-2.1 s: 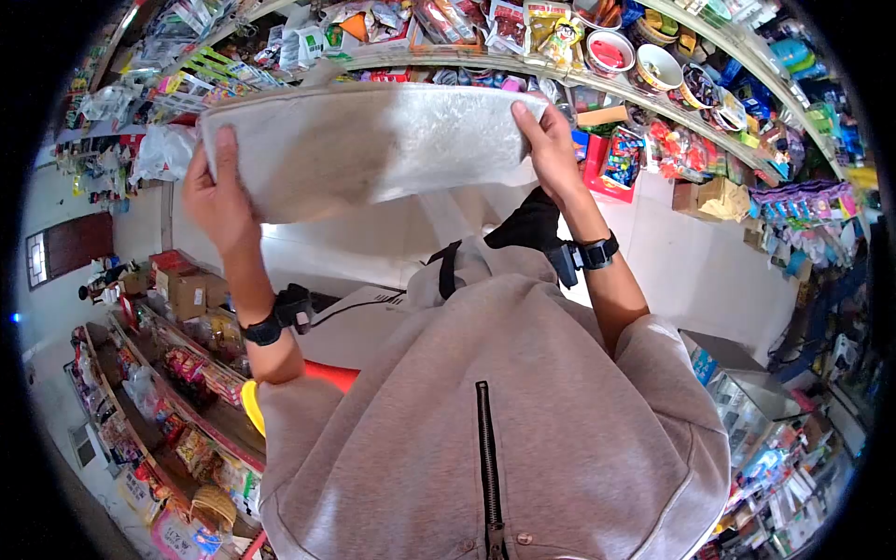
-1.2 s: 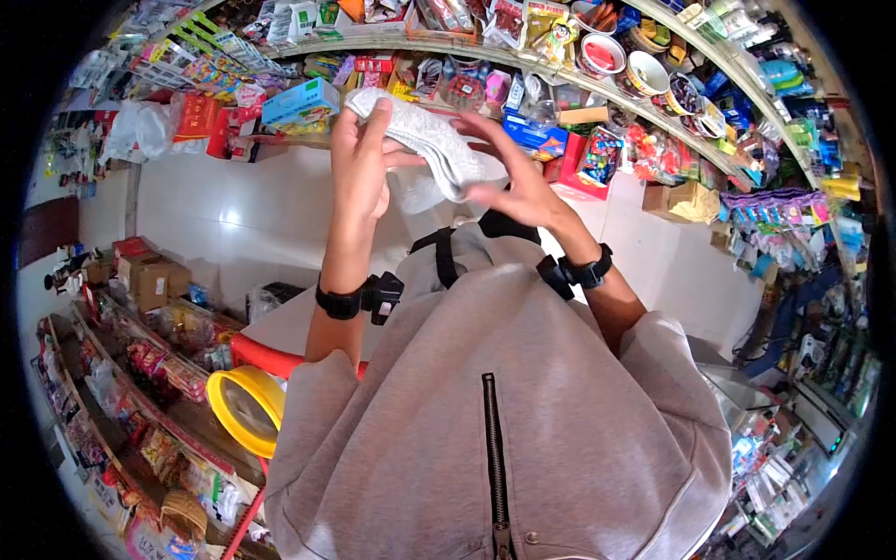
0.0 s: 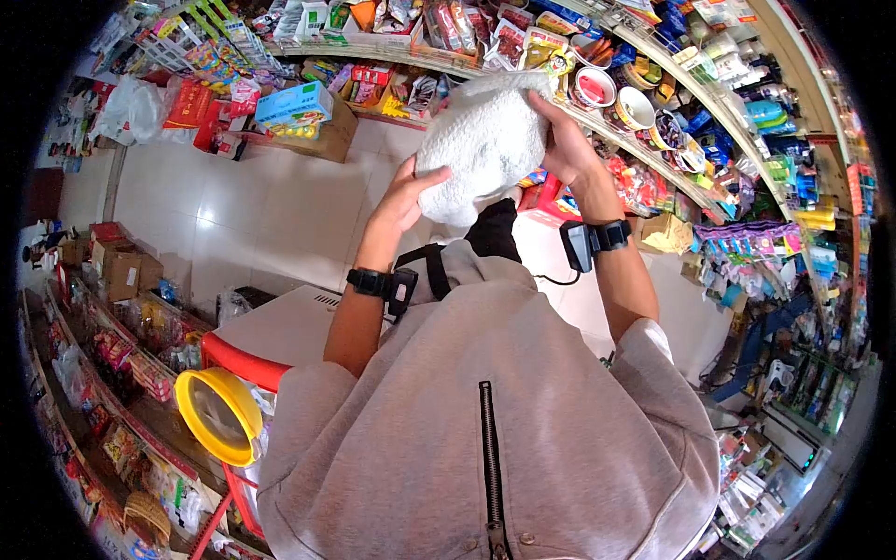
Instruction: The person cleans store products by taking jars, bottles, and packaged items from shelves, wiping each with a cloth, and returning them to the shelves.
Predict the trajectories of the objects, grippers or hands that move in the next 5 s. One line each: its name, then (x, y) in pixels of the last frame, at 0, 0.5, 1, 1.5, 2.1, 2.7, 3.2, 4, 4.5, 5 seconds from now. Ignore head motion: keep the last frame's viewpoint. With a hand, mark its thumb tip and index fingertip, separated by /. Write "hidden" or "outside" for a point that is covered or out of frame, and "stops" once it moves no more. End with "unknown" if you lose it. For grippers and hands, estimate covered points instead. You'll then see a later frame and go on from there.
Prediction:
light gray cleaning cloth: (480, 144) (444, 166) (498, 25) (462, 59) (430, 35) (456, 118) (440, 112) (438, 126) (411, 94) outside
left hand: (447, 171)/(448, 149) (425, 142)/(422, 125) (384, 50)/outside (369, 22)/outside outside (380, 143)/(384, 100) (383, 149)/(411, 120) (379, 132)/(419, 114) (388, 70)/(369, 62) unknown
right hand: (530, 95)/(507, 95) (497, 141)/(480, 138) (541, 54)/(539, 38) (545, 20)/(532, 2) (554, 19)/(532, 11) (507, 66)/(513, 53) (435, 145)/(441, 112) (445, 201)/(456, 158) (417, 79)/(416, 70) outside

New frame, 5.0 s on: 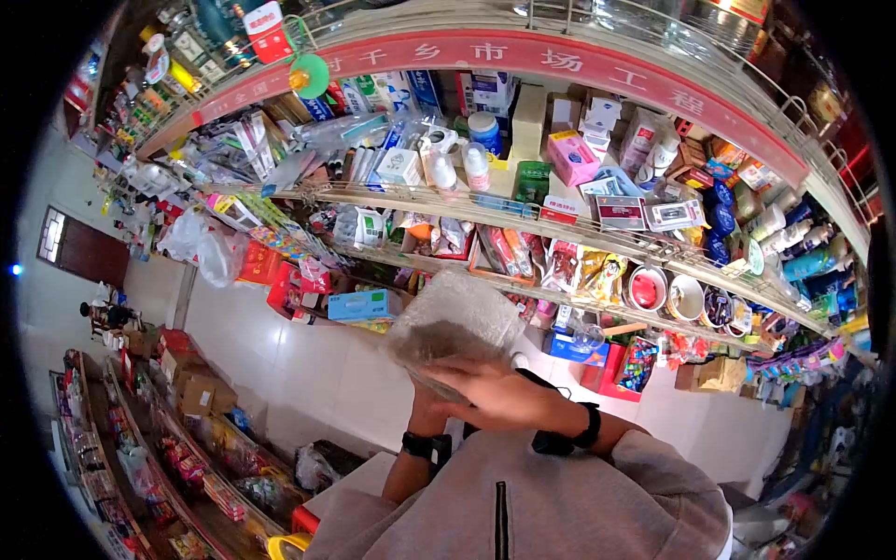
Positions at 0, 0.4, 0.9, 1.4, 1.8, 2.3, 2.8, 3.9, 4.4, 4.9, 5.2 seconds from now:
light gray cleaning cloth: (451, 325) (415, 298) (385, 273) (363, 256) (383, 248) (438, 280) (455, 302) (463, 272) (469, 268) (465, 268) (473, 276)
blue jar with white lid: (484, 132) (484, 132) (484, 132) (484, 144) (467, 161) (485, 267) (499, 277) (503, 271) stops
right hand: (442, 400)/(429, 360) (514, 206)/(511, 199) (479, 133)/(489, 106) (478, 124)/(485, 104) (448, 135)/(464, 123) (476, 237)/(482, 224) (514, 299)/(532, 280) (476, 298)/(514, 270) (500, 291)/(523, 261) (489, 287)/(516, 261) (496, 280)/(521, 260)

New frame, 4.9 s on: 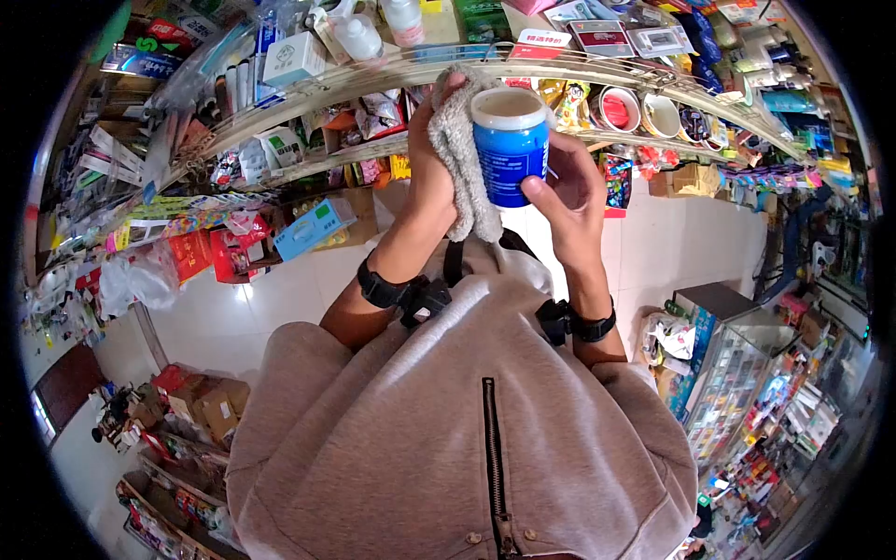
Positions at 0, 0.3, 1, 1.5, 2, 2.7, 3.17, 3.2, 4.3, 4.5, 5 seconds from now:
light gray cleaning cloth: (459, 157) (473, 162) (465, 163) (466, 163) (477, 197) (489, 218) (464, 188) (465, 189) (447, 177) (450, 190) (461, 186)
blue jar with white lid: (510, 146) (507, 136) (508, 140) (512, 145) (498, 152) (490, 162) (499, 162) (499, 162) (552, 184) (564, 180) (540, 175)
left hand: (442, 88)/(469, 82) (436, 100)/(484, 90) (449, 100)/(473, 87) (457, 101)/(487, 93) (434, 110)/(480, 101) (435, 125)/(475, 119) (443, 120)/(499, 123) (444, 120)/(499, 123) (382, 109)/(444, 100) (329, 134)/(423, 112) (443, 187)/(455, 108)
right hand: (520, 179)/(537, 130) (522, 165)/(542, 126) (535, 161)/(543, 136) (524, 173)/(534, 131) (540, 159)/(562, 125) (558, 158)/(561, 140) (510, 191)/(536, 152) (509, 193)/(536, 152) (536, 217)/(569, 159) (546, 214)/(582, 156) (533, 211)/(555, 147)

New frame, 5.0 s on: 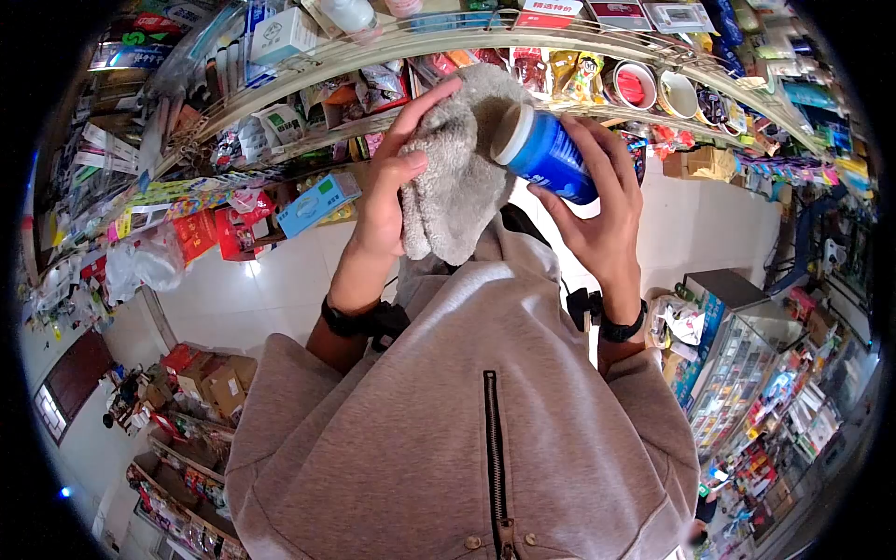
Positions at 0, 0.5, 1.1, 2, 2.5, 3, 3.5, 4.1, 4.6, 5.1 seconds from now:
light gray cleaning cloth: (455, 165) (459, 175) (400, 157) (447, 149) (464, 155) (467, 148) (461, 151) (465, 158) (464, 168) (449, 193)
blue jar with white lid: (546, 153) (537, 149) (551, 173) (558, 173) (533, 181) (531, 169) (518, 177) (528, 174) (520, 185) (507, 190)
left hand: (432, 168)/(450, 78) (434, 164)/(439, 95) (369, 148)/(385, 109) (433, 153)/(449, 121) (469, 171)/(474, 136) (470, 169)/(476, 130) (464, 160)/(468, 129) (472, 169)/(477, 133) (461, 186)/(469, 146) (455, 189)/(461, 154)
right hand: (538, 192)/(563, 122) (524, 191)/(560, 117) (544, 207)/(566, 144) (542, 221)/(569, 139) (525, 201)/(550, 144) (533, 182)/(550, 150) (500, 210)/(548, 149) (525, 186)/(547, 159) (528, 187)/(530, 171) (500, 208)/(543, 179)

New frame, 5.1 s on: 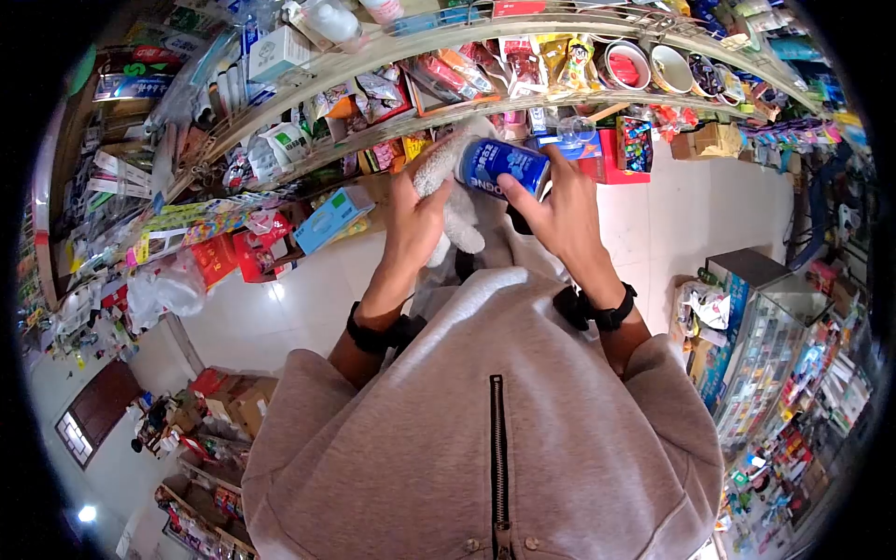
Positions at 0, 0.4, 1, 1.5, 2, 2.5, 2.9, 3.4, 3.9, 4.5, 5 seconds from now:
light gray cleaning cloth: (448, 179) (441, 162) (457, 152) (472, 148) (474, 183) (445, 188) (397, 187) (332, 194) (311, 223) (297, 225) (333, 227)
blue jar with white lid: (504, 169) (491, 181) (509, 176) (532, 159) (579, 173) (517, 180) (494, 120) outside outside outside outside
left hand: (453, 175)/(455, 140) (444, 176)/(445, 137) (457, 189)/(462, 136) (470, 200)/(473, 148) (452, 198)/(445, 157) (434, 179)/(435, 148) (377, 184)/(380, 160) (316, 198)/(324, 182) (290, 222)/(294, 208) (284, 230)/(288, 213) (350, 240)/(358, 191)
right hand: (498, 186)/(539, 155) (496, 197)/(513, 160) (524, 171)/(518, 171) (564, 144)/(524, 152) (600, 145)/(534, 151) (541, 195)/(515, 147) (492, 161)/(491, 72) outside outside (233, 18)/(228, 1) (325, 233)/(310, 208)

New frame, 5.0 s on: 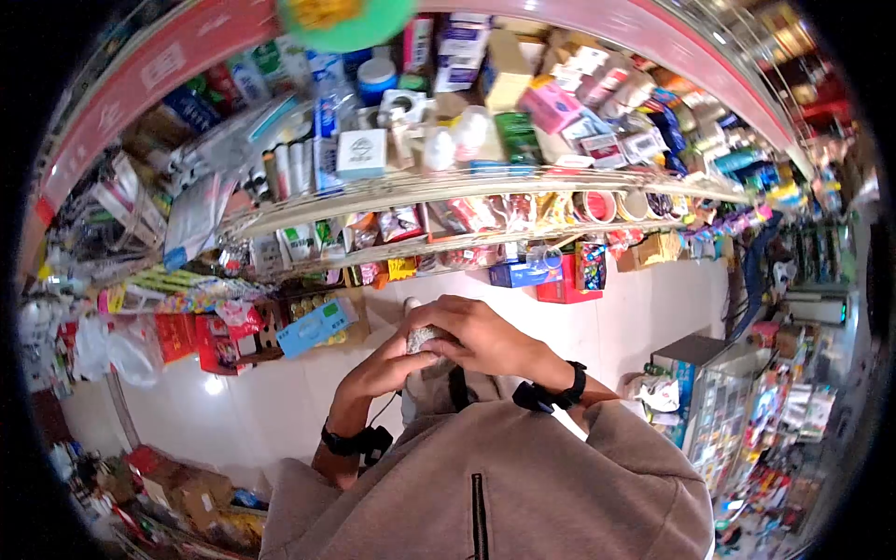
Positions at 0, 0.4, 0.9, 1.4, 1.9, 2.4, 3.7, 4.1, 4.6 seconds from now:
light gray cleaning cloth: (424, 343) (564, 357) (664, 378) (702, 302) (716, 270) (735, 282) (739, 257) (711, 252) (709, 256)
left hand: (432, 356)/(434, 313) (549, 344)/(555, 338) (630, 389)/(628, 375) (663, 344)/(669, 332) (705, 267)/(703, 268) (717, 278)/(719, 286) (706, 259)/(713, 254) (702, 248)/(707, 245) (709, 240)/(708, 245)
right hand: (433, 349)/(419, 325) (581, 382)/(578, 365) (656, 401)/(664, 391) (703, 347)/(716, 327) (718, 294)/(728, 274) (740, 307)/(749, 284) (765, 278)/(763, 273) (761, 244)/(759, 241) (721, 245)/(718, 243)

